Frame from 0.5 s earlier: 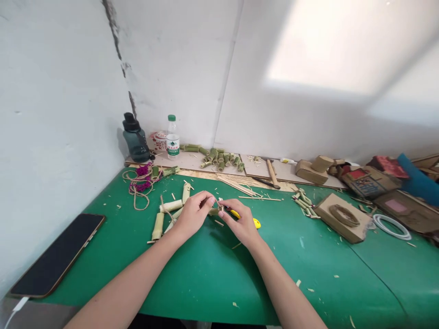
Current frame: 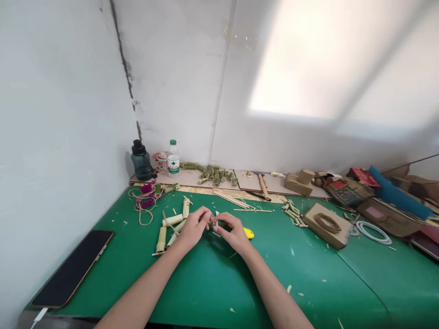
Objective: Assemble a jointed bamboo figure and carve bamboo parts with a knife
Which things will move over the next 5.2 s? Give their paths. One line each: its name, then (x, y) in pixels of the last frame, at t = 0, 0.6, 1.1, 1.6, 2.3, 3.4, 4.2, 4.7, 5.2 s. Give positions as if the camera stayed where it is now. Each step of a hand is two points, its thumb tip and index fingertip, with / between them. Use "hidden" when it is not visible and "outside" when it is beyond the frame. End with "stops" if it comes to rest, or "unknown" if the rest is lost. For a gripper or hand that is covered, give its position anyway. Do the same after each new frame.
left hand: (211, 211)/(212, 218) (208, 211)/(209, 218) (207, 210)/(208, 217) (205, 210)/(207, 216) (202, 208)/(203, 215) (202, 209)/(204, 215) (207, 216)/(209, 223) stops
right hand: (214, 226)/(213, 220) (210, 230)/(209, 221) (209, 231)/(207, 220) (208, 231)/(210, 214) (209, 231)/(210, 216) (206, 236)/(204, 223) (205, 232)/(205, 233) (205, 234)/(205, 232) (207, 231)/(207, 230)

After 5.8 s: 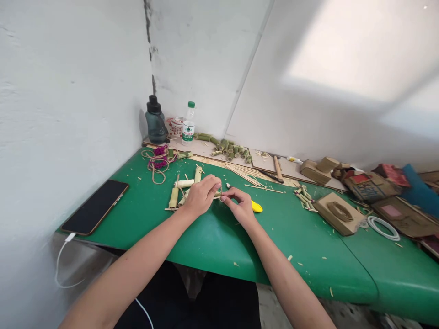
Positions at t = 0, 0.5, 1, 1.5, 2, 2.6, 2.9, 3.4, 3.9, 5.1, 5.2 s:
length of jute twine: (222, 190) (221, 187) (220, 187) (219, 190) (218, 194) (217, 194) (219, 193) (222, 185) (229, 187) stops
left hand: (219, 184)/(220, 188) (217, 179)/(217, 185) (213, 175)/(213, 184) (215, 175)/(214, 183) (214, 179)/(214, 185) (217, 178)/(215, 185) (217, 180)/(217, 184) (221, 184)/(219, 177) (228, 196)/(228, 188) (224, 195)/(225, 199) (225, 194)/(225, 198)
right hand: (220, 197)/(221, 197) (226, 192)/(224, 192) (227, 192)/(226, 192) (226, 194)/(224, 198) (224, 197)/(219, 201) (223, 199)/(217, 204) (224, 197)/(222, 199) (224, 192)/(224, 197) (233, 189)/(234, 191) (241, 188)/(241, 191) (242, 188)/(241, 190)

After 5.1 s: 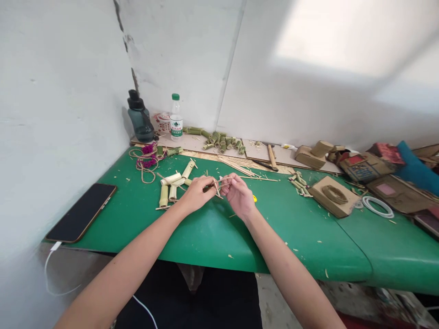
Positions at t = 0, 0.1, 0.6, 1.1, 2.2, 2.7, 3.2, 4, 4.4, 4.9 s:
yellow utility knife: (253, 197) (253, 197) (253, 197) (253, 197) (253, 197) (253, 197) (253, 197) (246, 187) (248, 182) (241, 190)
length of jute twine: (222, 182) (223, 182) (224, 182) (225, 180) (225, 180) (225, 182) (235, 187) (224, 176) (224, 180) (221, 184)
left hand: (216, 188)/(217, 192) (216, 187)/(216, 192) (216, 187)/(217, 191) (216, 185)/(216, 190) (217, 185)/(215, 191) (220, 190)/(217, 193) (215, 196)/(215, 197) (217, 184)/(216, 189) (213, 179)/(211, 183) (213, 178)/(211, 184)
right hand: (231, 180)/(231, 182) (232, 180)/(232, 182) (230, 179)/(231, 180) (232, 177)/(233, 179) (234, 178)/(234, 178) (231, 180)/(232, 180) (259, 173)/(259, 178) (231, 186)/(238, 173) (235, 185)/(233, 179) (221, 188)/(227, 198)

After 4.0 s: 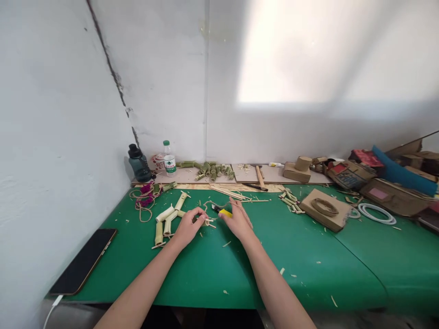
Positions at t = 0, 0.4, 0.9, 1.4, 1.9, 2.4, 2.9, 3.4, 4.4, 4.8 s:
yellow utility knife: (226, 214) (225, 210) (214, 220) (214, 222) (214, 221) (215, 219) stops
length of jute twine: (214, 204) (214, 208) (212, 213) (215, 214) (216, 212) (218, 208) (216, 208) (217, 206) (209, 208) (210, 207)
left hand: (205, 214)/(206, 219) (201, 209)/(200, 213) (200, 208)/(200, 214) (200, 209)/(200, 215) (203, 214)/(204, 215) (202, 212)/(202, 214) (201, 212)/(200, 213) (200, 211)/(200, 214) (196, 211)/(196, 216) (198, 208)/(198, 218)
right hand: (222, 213)/(227, 198) (224, 212)/(222, 206) (208, 218)/(216, 227) (207, 223)/(211, 230) (208, 220)/(209, 226) (208, 221)/(208, 219) (205, 218)/(207, 215) (207, 215)/(210, 213) stops

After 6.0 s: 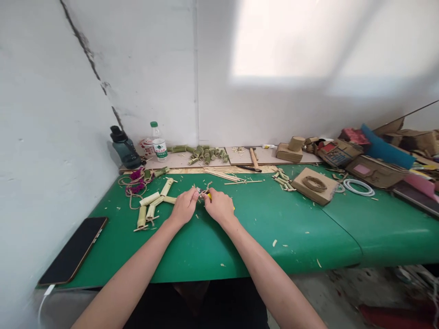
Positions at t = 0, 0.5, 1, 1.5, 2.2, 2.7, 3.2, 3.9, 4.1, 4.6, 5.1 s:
yellow utility knife: (209, 196) (209, 196) (208, 197) (207, 197) (226, 187) (227, 187) (215, 196) (210, 199) (213, 197) (214, 195) (211, 201)
length of jute twine: (206, 188) (203, 189) (203, 189) (202, 187) (209, 196) (208, 193) (203, 199) (204, 205) (205, 203) (205, 204) (204, 209)
left hand: (199, 192)/(195, 201) (194, 193)/(193, 191) (194, 192)/(191, 188) (193, 191)/(195, 196) (194, 194)/(193, 200) (192, 193)/(191, 188) (192, 193)/(192, 191) (197, 198)/(198, 192) (196, 197)/(197, 194) (195, 196)/(196, 195) (191, 192)/(189, 190)
right hand: (205, 195)/(209, 196) (203, 196)/(206, 196) (202, 197)/(204, 197) (202, 197)/(204, 196) (221, 187)/(223, 184) (222, 187)/(230, 175) (207, 195)/(211, 199) (206, 200)/(207, 203) (206, 196)/(211, 202) (207, 195)/(210, 200) (202, 201)/(206, 204)

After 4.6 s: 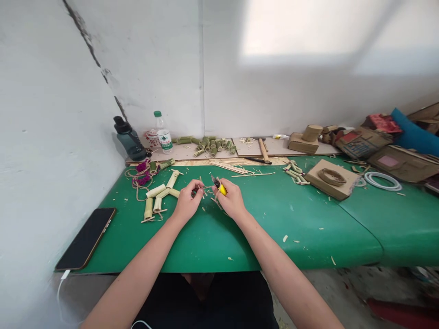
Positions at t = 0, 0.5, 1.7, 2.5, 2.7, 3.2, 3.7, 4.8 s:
yellow utility knife: (222, 188) (218, 193) (217, 196) (219, 191) (219, 190) (220, 187) (220, 188) (236, 184)
length of jute twine: (213, 196) (211, 202) (205, 202) (210, 190) (210, 188) (213, 183) (214, 182) (218, 192)
right hand: (214, 187)/(218, 192) (209, 194)/(213, 197) (209, 196)/(214, 200) (212, 191)/(213, 189) (213, 190)/(212, 188) (214, 186)/(215, 185) (215, 188)/(215, 179) (234, 179)/(236, 164)

